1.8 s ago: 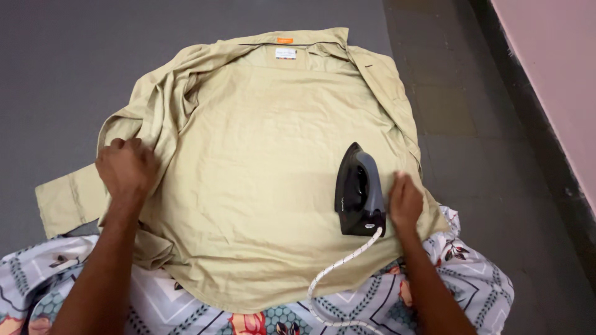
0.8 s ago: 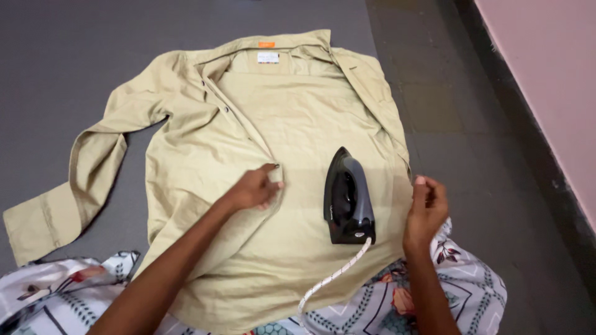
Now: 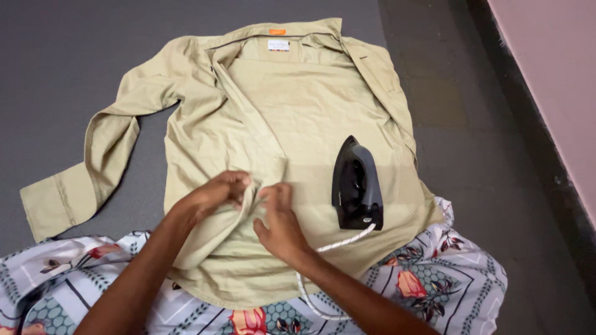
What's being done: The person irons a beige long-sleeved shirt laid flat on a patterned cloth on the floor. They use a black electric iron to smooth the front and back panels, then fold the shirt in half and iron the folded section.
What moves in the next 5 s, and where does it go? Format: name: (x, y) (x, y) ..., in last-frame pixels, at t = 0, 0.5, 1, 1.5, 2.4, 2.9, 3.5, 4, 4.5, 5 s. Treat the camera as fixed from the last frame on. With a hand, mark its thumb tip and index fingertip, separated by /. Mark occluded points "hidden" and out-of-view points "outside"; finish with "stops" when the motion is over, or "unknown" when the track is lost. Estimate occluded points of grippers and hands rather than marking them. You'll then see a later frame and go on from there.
beige long-sleeved shirt: (272, 158) (272, 159) (276, 158) (283, 157) (278, 157) (283, 159) (283, 159) (284, 161) (286, 159) (286, 166)
left hand: (249, 179)/(255, 187) (241, 168)/(248, 175) (244, 163)/(234, 176) (255, 81)/(233, 82) (199, 76)/(178, 63) (217, 52)/(204, 68) (275, 57)/(275, 55) (273, 64)/(264, 57) (312, 66)/(301, 59) (308, 56)/(299, 38)
right hand: (256, 219)/(261, 191) (254, 201)/(253, 203) (278, 250)/(292, 214) (301, 254)/(296, 238) (255, 205)/(260, 179) (294, 215)/(296, 194) (309, 226)/(309, 210) (281, 253)/(298, 216) (280, 256)/(296, 217) (282, 258)/(294, 227)

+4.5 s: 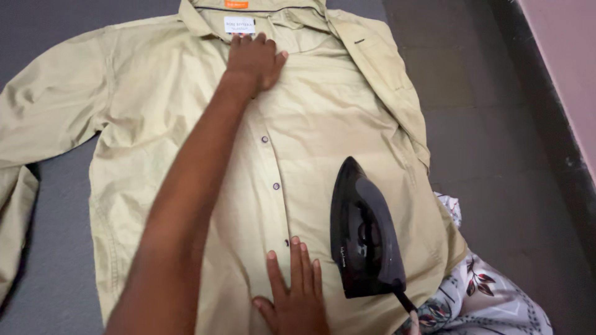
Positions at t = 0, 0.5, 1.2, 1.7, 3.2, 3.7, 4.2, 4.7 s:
beige long-sleeved shirt: (256, 175) (257, 182) (245, 186) (258, 172) (242, 200) stops
black electric iron: (365, 232) (365, 232) (365, 232) (365, 232) (230, 241) (206, 231) (173, 232) (185, 136)
left hand: (283, 50)/(268, 40) (277, 36)/(264, 10) (213, 109)/(188, 78) outside/(144, 330) (171, 205)/(178, 190) (226, 220)/(180, 175) (176, 213)/(156, 173) (191, 107)/(178, 79)
right hand: (254, 301)/(271, 252) (257, 307)/(270, 262) (260, 312)/(275, 260) outside (231, 219)/(238, 180) (247, 193)/(247, 167) (273, 201)/(277, 171) (278, 199)/(284, 175)

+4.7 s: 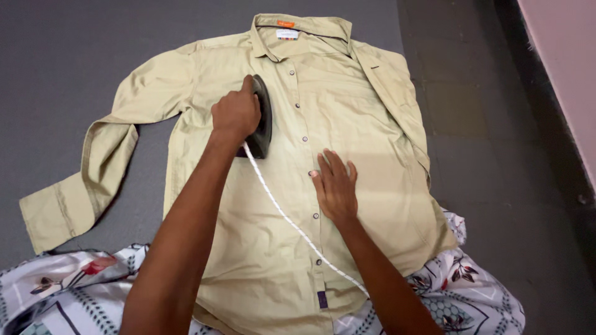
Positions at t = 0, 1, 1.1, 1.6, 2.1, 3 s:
black electric iron: (250, 119) (258, 125) (257, 122) (252, 195) (231, 123) (254, 206)
left hand: (256, 98)/(248, 77) (263, 103)/(253, 83) (262, 103)/(252, 82) (259, 179)/(249, 153) (231, 101)/(221, 80) (264, 193)/(251, 166)

